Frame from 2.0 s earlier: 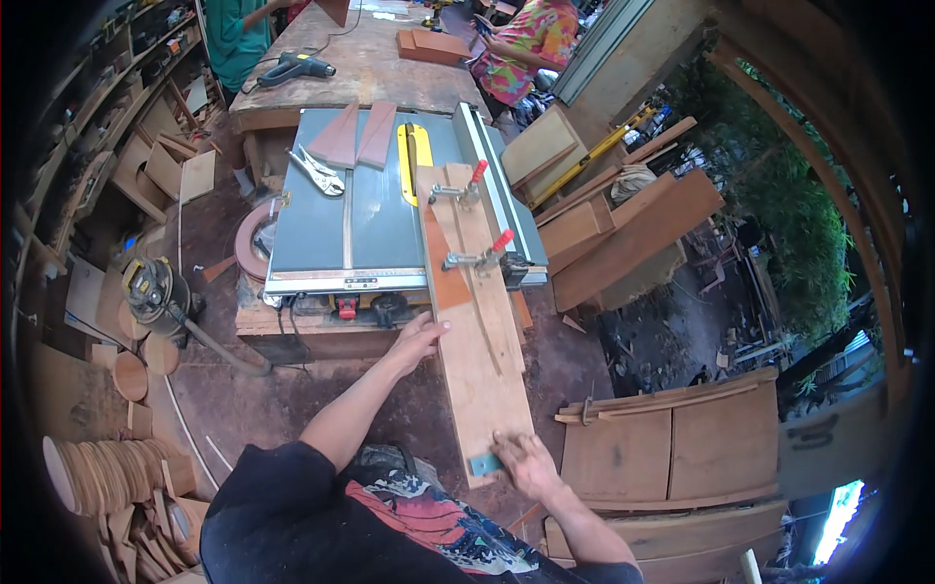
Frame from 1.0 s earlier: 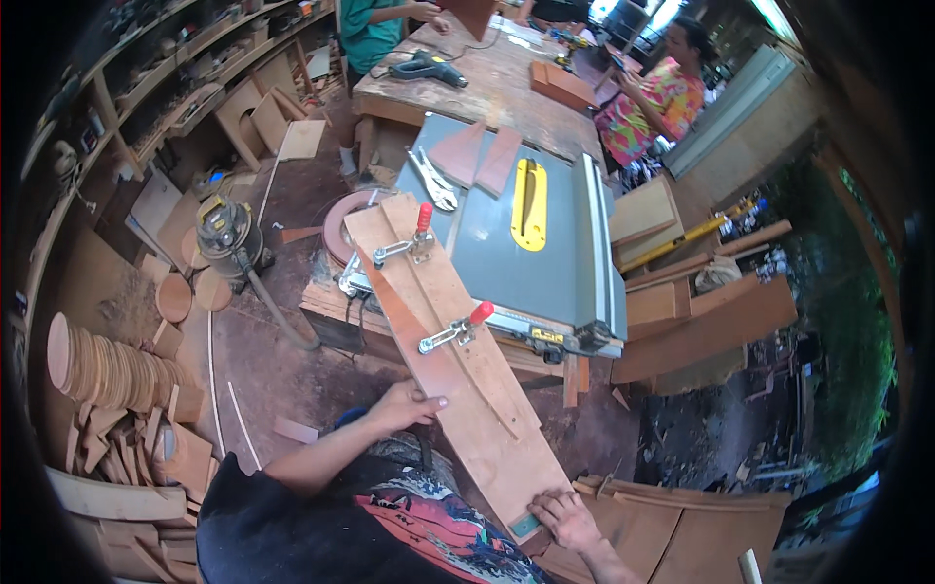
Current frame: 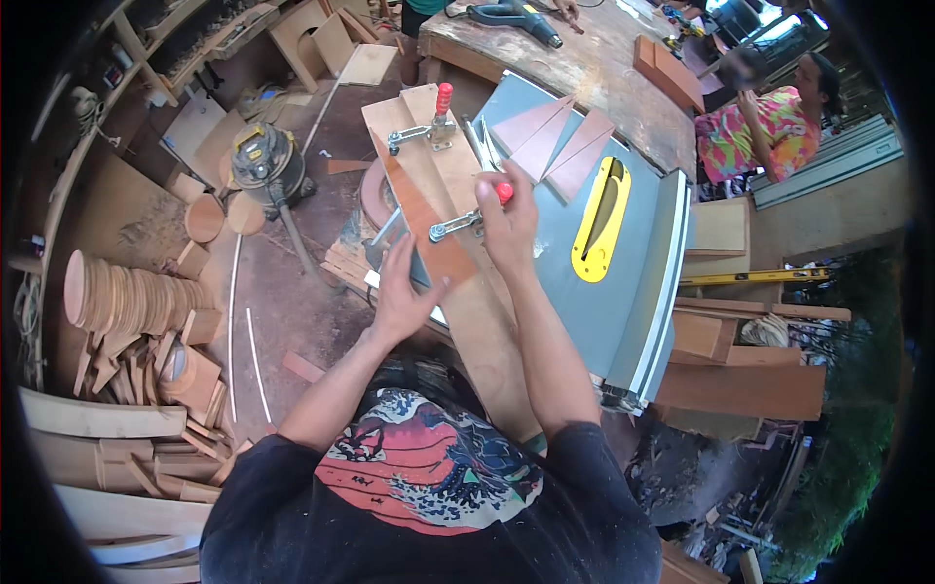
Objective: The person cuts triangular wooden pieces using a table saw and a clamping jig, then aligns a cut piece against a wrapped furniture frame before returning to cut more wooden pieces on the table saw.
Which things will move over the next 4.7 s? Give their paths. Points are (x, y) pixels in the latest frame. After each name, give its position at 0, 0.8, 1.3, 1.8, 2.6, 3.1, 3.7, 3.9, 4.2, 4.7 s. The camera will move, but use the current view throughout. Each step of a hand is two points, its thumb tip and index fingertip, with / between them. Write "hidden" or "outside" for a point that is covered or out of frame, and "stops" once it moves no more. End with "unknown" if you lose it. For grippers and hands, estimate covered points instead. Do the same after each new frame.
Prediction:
plywood jig with red toggle clamps: (467, 263) (457, 264) (456, 264) (455, 260) (461, 260) (476, 266) (491, 399) (516, 443) (542, 438) (540, 431)
orange triangular wooden piece: (428, 234) (429, 245) (431, 248) (431, 245) (430, 243) (431, 237) (462, 382) (494, 407) (538, 389) (538, 384)
left hand: (438, 268)/(406, 225) (437, 200)/(402, 198) (436, 194)/(403, 202) (437, 196)/(404, 202) (435, 198)/(393, 192) (416, 187)/(411, 196) (460, 343)/(456, 338) (504, 387)/(500, 380) (489, 355)/(488, 339) (419, 276)/(446, 292)
right hand: (487, 184)/(502, 169) (481, 157)/(472, 182) (483, 160)/(474, 183) (494, 156)/(483, 180) (482, 198)/(494, 188) (559, 444)/(553, 435) (497, 550)/(510, 535) (476, 576)/(492, 563) (462, 572)/(476, 562) (458, 566)/(471, 557)

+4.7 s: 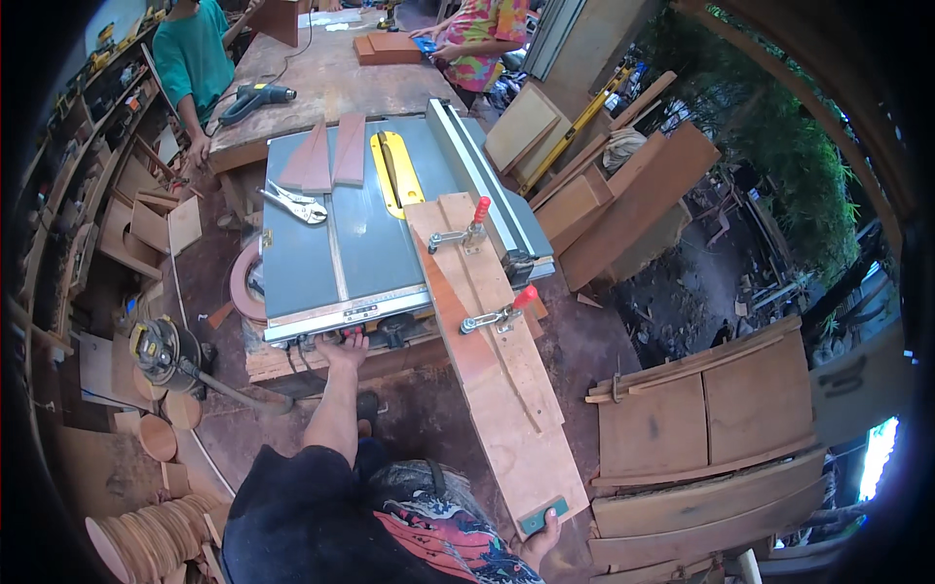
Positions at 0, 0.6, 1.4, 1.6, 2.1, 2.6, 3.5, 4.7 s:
plywood jig with red toggle clamps: (494, 350) (482, 336) (475, 302) (470, 290) (464, 267) (458, 253) (447, 226) (437, 198)
orange triangular wooden piece: (456, 318) (449, 307) (437, 271) (431, 257) (426, 232) (420, 217) (409, 188) (401, 165)
left hand: (317, 328)/(346, 325) (456, 361)/(433, 319) (442, 317)/(421, 272) (437, 306)/(417, 259) (430, 276)/(408, 237) (424, 259)/(408, 239) (423, 260)/(408, 235) unknown
right hand: (552, 507)/(558, 493) (545, 492)/(549, 480) (517, 473)/(523, 449) (509, 461)/(511, 445) (496, 427)/(500, 419) (483, 404)/(492, 398) (467, 357)/(475, 357) (451, 306)/(453, 313)

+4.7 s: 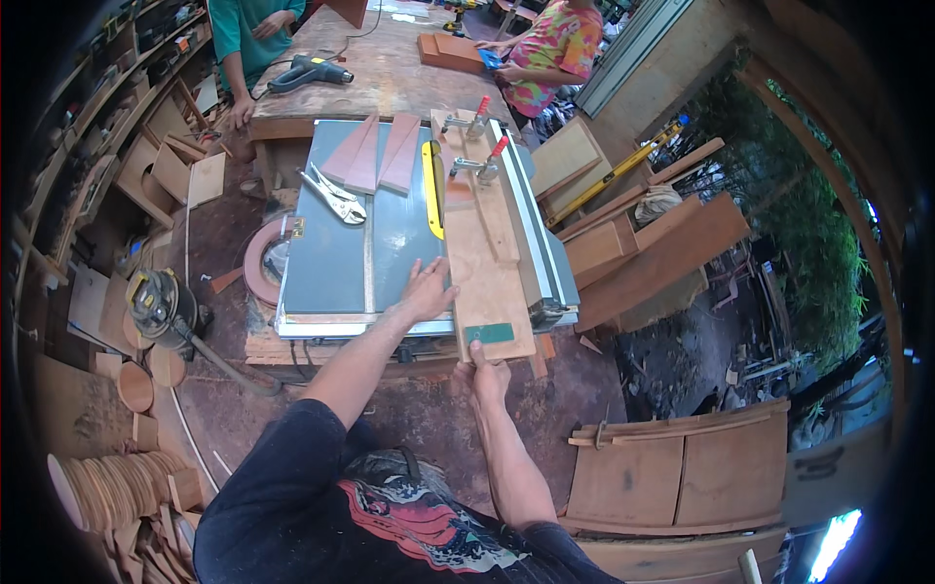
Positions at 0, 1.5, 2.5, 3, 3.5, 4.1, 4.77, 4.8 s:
plywood jig with red toggle clamps: (476, 222) (498, 373) (349, 289) (330, 311) stops
orange triangular wooden piece: (454, 184) (470, 339) (295, 290) (321, 308) (236, 347) (628, 402) (672, 298) (667, 289)
right hand: (474, 338)/(473, 344) (502, 541)/(512, 528) (477, 386)/(488, 358) (219, 257)/(204, 231) (338, 388)/(331, 317) (635, 439)/(627, 426) (675, 329)/(665, 323) (672, 320)/(663, 312)

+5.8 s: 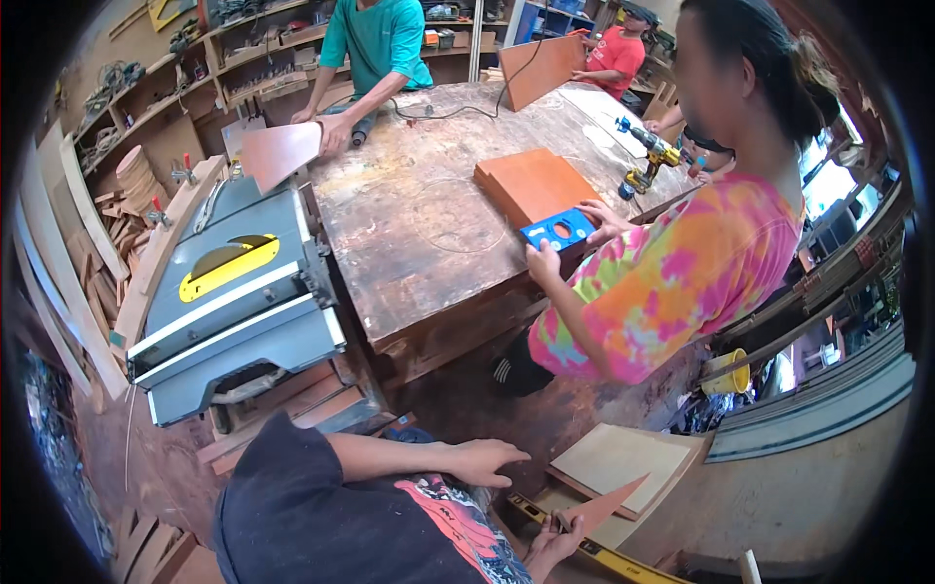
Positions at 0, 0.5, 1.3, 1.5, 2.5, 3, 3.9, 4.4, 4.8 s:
orange triangular wooden piece: (599, 508) (665, 425) (713, 293) (730, 320) (756, 213) (777, 204) (809, 251) (820, 280) (832, 292)
left hand: (505, 481)/(528, 453) (626, 442)/(634, 424) (694, 299)/(680, 289) (720, 269)/(710, 262) (756, 216)/(753, 210) (776, 200)/(780, 208) (810, 249)/(810, 254) (826, 275)/(825, 276) (834, 292)/(833, 293)
right hand: (584, 515)/(579, 512) (652, 435)/(646, 438) (721, 298)/(719, 301) (736, 325)/(739, 332) (759, 255)/(759, 260) (770, 252)/(769, 255) (773, 294)/(771, 298) (817, 301)/(817, 304) (813, 318)/(811, 320)

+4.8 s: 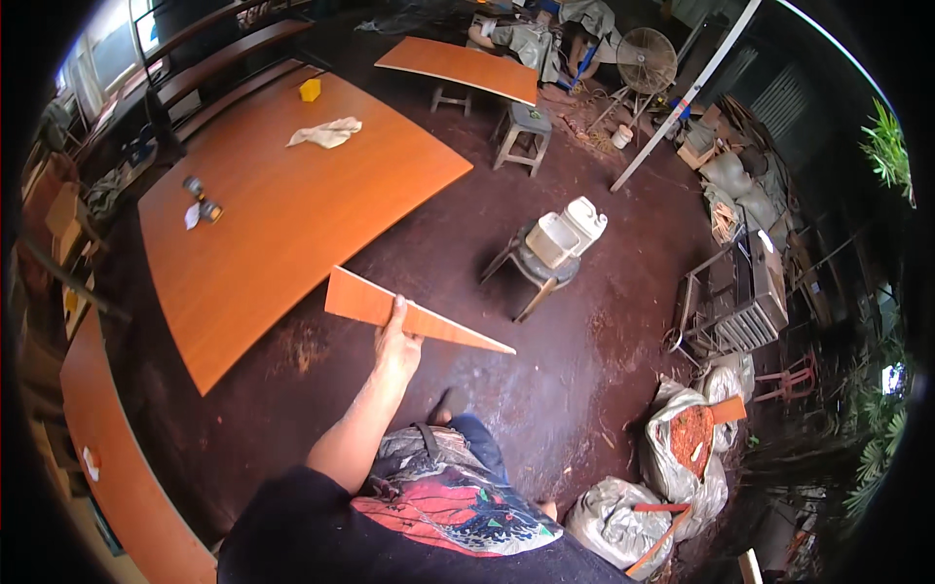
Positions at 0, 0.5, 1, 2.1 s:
orange triangular wooden piece: (397, 312) (445, 168) (514, 101) (428, 43)
left hand: (404, 294)/(398, 294) (447, 159)/(442, 158) (497, 115)/(490, 127) (417, 45)/(414, 46)
right hand: (524, 490)/(528, 496) (479, 187)/(476, 187) (530, 105)/(526, 111) (442, 39)/(439, 41)

